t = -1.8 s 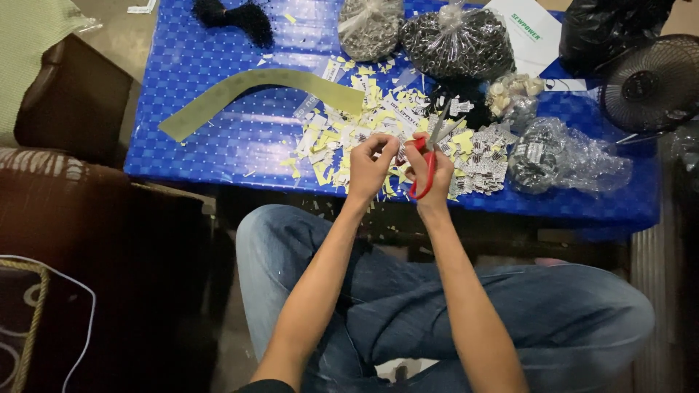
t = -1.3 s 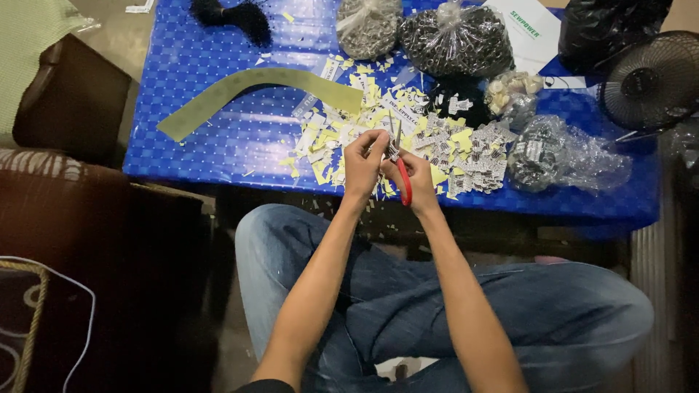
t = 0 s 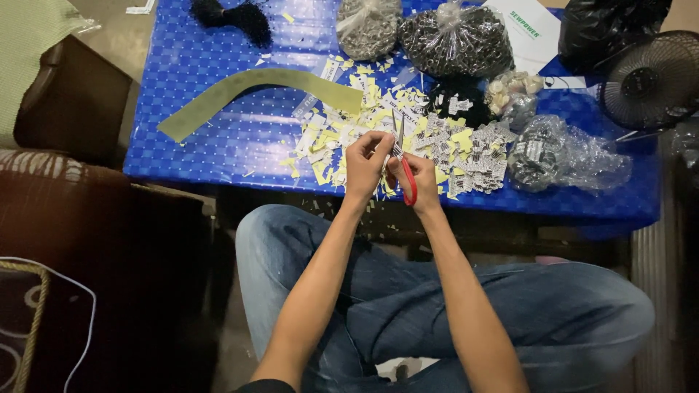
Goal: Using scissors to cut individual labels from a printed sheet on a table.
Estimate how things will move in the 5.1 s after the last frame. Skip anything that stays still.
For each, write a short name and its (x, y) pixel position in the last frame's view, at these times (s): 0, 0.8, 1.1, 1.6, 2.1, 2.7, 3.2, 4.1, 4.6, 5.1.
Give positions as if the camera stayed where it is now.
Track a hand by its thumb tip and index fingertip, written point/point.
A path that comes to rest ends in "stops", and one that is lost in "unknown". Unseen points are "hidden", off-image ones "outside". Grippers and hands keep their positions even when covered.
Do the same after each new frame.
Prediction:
red-handled scissors: (400, 156) (401, 157) (403, 158) (407, 160) (409, 160) (408, 157) (406, 158) (407, 157) (404, 155) (432, 145)
small black-and-white printed label: (393, 148) (395, 151) (397, 151) (397, 156) (385, 142) (382, 137) (381, 133) (393, 139) (388, 135) (401, 142)
left hand: (390, 138)/(393, 140) (390, 136)/(393, 140) (397, 136)/(398, 138) (396, 141)/(399, 144) (399, 139)/(397, 142) (388, 134)/(393, 138) (388, 131)/(390, 143) (397, 136)/(401, 139) (394, 131)/(393, 133) (400, 137)/(400, 122)
right hand: (389, 154)/(390, 181) (389, 156)/(391, 181) (392, 159)/(395, 181) (408, 172)/(402, 187) (408, 170)/(409, 188) (399, 162)/(409, 185) (398, 162)/(408, 185) (404, 151)/(396, 184) (399, 154)/(396, 181) (411, 147)/(414, 134)

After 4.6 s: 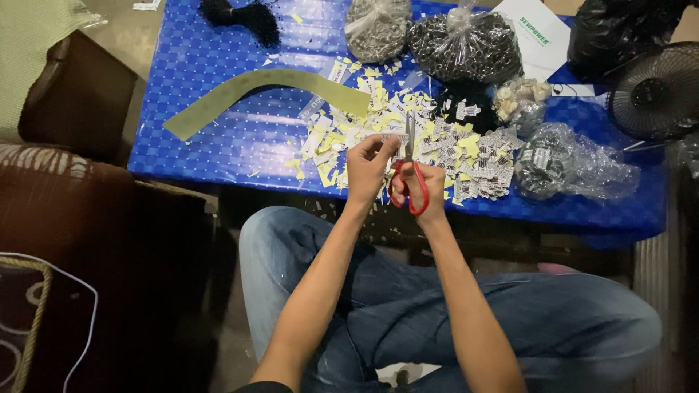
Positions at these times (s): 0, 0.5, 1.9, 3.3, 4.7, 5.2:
red-handled scissors: (408, 162) (437, 151) (402, 163) (406, 162) stops
small black-and-white printed label: (393, 141) (405, 148) (387, 134) stops
left hand: (399, 137)/(398, 138) (406, 143)/(405, 127) (390, 137)/(390, 154) (392, 139)/(390, 158) (397, 141)/(394, 150) (393, 143)/(391, 149)
right hand: (404, 161)/(400, 187) (416, 153)/(420, 140) (385, 165)/(390, 185) (394, 161)/(391, 187) (403, 164)/(400, 189) (403, 167)/(409, 191)

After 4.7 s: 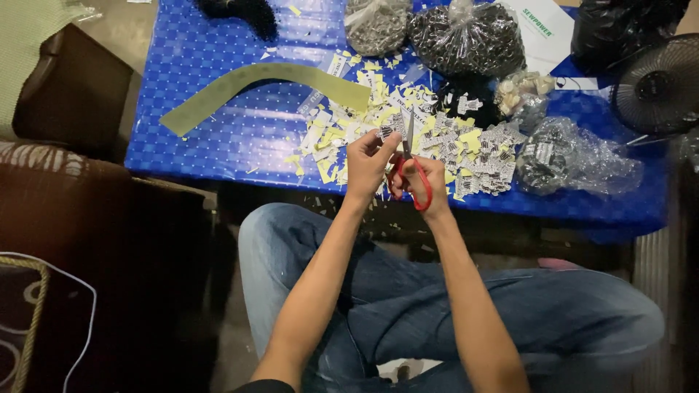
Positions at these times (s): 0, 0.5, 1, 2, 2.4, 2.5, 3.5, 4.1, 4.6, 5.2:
red-handled scissors: (407, 157) (408, 158) (405, 156) (408, 157) (408, 156) (408, 156) (449, 141) (436, 149) (414, 160) (411, 158)
small black-and-white printed label: (391, 130) (389, 130) (391, 131) (390, 131) (393, 132) (392, 133) (401, 125) stops
left hand: (396, 137)/(394, 146) (393, 138)/(391, 144) (397, 137)/(395, 145) (395, 139)/(395, 142) (400, 141)/(400, 145) (398, 140)/(398, 145) (407, 135)/(406, 148) (405, 136)/(411, 142) stops
right hand: (402, 160)/(399, 185) (403, 163)/(408, 187) (402, 159)/(399, 186) (401, 158)/(403, 186) (404, 157)/(400, 185) (406, 157)/(402, 185) (422, 140)/(423, 135) (415, 152)/(414, 143) (398, 175)/(404, 177) (402, 165)/(403, 183)

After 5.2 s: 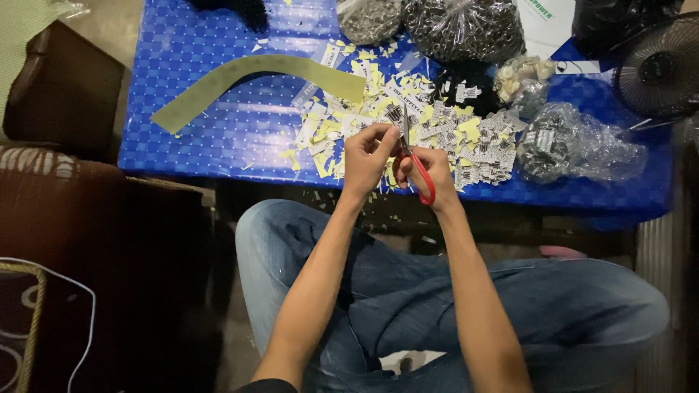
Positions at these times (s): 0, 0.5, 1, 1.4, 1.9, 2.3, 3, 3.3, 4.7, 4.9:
red-handled scissors: (407, 152) (406, 151) (405, 153) (407, 153) (407, 153) (401, 152) (437, 134) (439, 135) (442, 134) (448, 130)
small black-and-white printed label: (395, 115) (395, 114) (393, 113) (394, 115) (394, 115) (386, 113) (406, 130) (406, 132) (408, 128) (413, 123)
left hand: (397, 129)/(403, 134) (395, 128)/(400, 133) (393, 127)/(399, 133) (395, 129)/(400, 135) (392, 131)/(396, 137) (387, 125)/(393, 130) (411, 140)/(407, 138) (405, 137)/(400, 149) (412, 136)/(409, 141) (415, 133)/(413, 137)
right hand: (398, 159)/(399, 177) (398, 159)/(404, 182) (393, 165)/(398, 178) (400, 165)/(401, 179) (397, 159)/(408, 183) (385, 167)/(396, 168) (411, 138)/(420, 125) (414, 139)/(422, 130) (416, 137)/(424, 124) (422, 131)/(433, 119)

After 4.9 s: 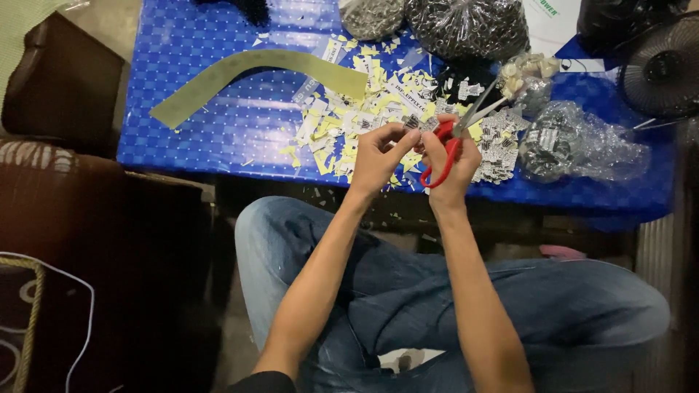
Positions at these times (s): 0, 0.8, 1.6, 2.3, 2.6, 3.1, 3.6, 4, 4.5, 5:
red-handled scissors: (454, 131) (459, 154) (442, 159) (447, 152) (446, 151) (438, 154) (437, 156) (444, 153) (439, 155) (435, 161)
small black-and-white printed label: (418, 123) (440, 98) (433, 110) (439, 110) (437, 109) (426, 110) (422, 114) (434, 118) (424, 115) (415, 117)
left hand: (420, 133)/(419, 138) (438, 113)/(446, 119) (432, 125)/(435, 132) (445, 128)/(425, 150) (442, 127)/(431, 146) (429, 119)/(431, 126) (424, 122)/(421, 137) (434, 125)/(434, 132) (426, 121)/(427, 132) (416, 125)/(417, 132)
right hand: (428, 132)/(439, 120) (428, 169)/(430, 151) (422, 176)/(415, 172) (438, 169)/(424, 190) (436, 167)/(425, 191) (421, 170)/(417, 192) (425, 182)/(411, 182) (441, 174)/(420, 182) (432, 181)/(422, 190) (428, 184)/(417, 183)

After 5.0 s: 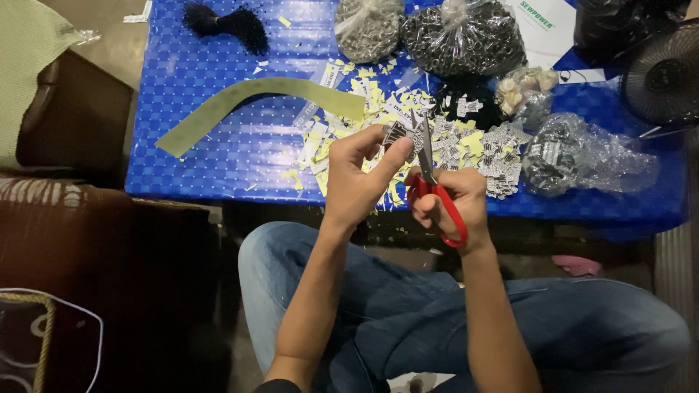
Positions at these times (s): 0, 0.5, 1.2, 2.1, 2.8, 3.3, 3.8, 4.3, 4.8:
red-handled scissors: (428, 179) (425, 182) (429, 174) (432, 176) (439, 170) stops
small black-and-white printed label: (405, 135) (398, 133) (413, 138) (410, 138) (424, 146) stops
left hand: (407, 143)/(409, 150) (406, 138)/(402, 153) (418, 139)/(417, 151) (414, 138)/(418, 142) (429, 146)/(428, 158) (425, 146)/(420, 158) (428, 149)/(422, 162) (434, 151)/(426, 165) (427, 148)/(422, 159)
right hand: (421, 203)/(412, 200) (418, 209)/(406, 198) (429, 195)/(409, 208) (423, 195)/(423, 217) (442, 187)/(423, 206) (446, 194)/(422, 201) (447, 189)/(423, 203) (444, 189)/(429, 200) (443, 183)/(430, 205)

